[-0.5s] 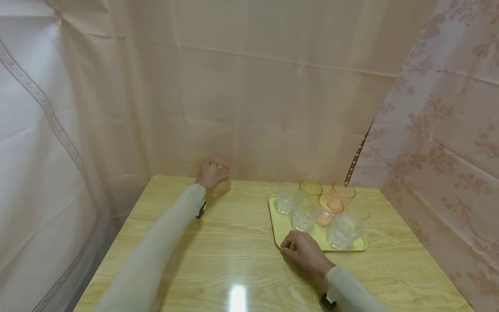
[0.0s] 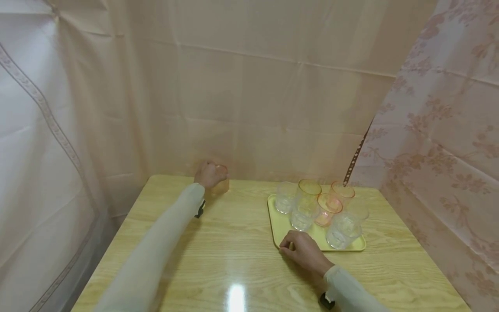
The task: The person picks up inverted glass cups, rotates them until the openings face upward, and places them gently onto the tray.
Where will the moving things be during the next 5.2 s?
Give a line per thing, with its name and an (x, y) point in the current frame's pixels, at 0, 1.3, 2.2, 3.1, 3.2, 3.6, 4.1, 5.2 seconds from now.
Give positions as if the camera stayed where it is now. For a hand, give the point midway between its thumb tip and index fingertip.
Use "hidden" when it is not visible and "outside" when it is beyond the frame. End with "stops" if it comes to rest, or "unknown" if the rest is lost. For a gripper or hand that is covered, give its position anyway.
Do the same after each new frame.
pink translucent glass cup: (220, 179) (211, 186) (216, 199) (228, 210) (230, 212) (241, 218) (250, 221) (260, 222)
left hand: (223, 174) (219, 179) (218, 191) (226, 202) (228, 203) (239, 209) (246, 213) (251, 223)
right hand: (280, 249) (280, 250) (279, 250) (280, 250) (280, 249) (279, 248) (269, 239) (277, 224)

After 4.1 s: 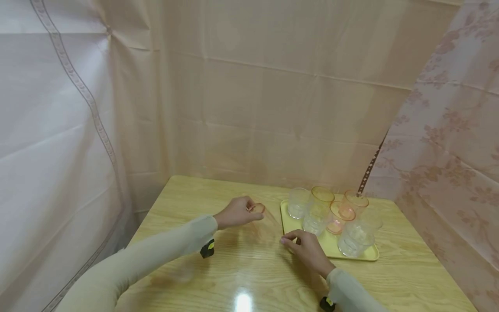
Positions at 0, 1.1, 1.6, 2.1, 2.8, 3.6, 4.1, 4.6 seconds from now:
pink translucent glass cup: (264, 221) (273, 223) (276, 225) (279, 227) (291, 228) (301, 231) (304, 235) (303, 236)
left hand: (260, 213) (264, 223) (266, 228) (269, 233) (273, 237) (281, 242) stops
right hand: (282, 240) (289, 226) (290, 228) (290, 229) (302, 230) (311, 234) (310, 241) (308, 242)

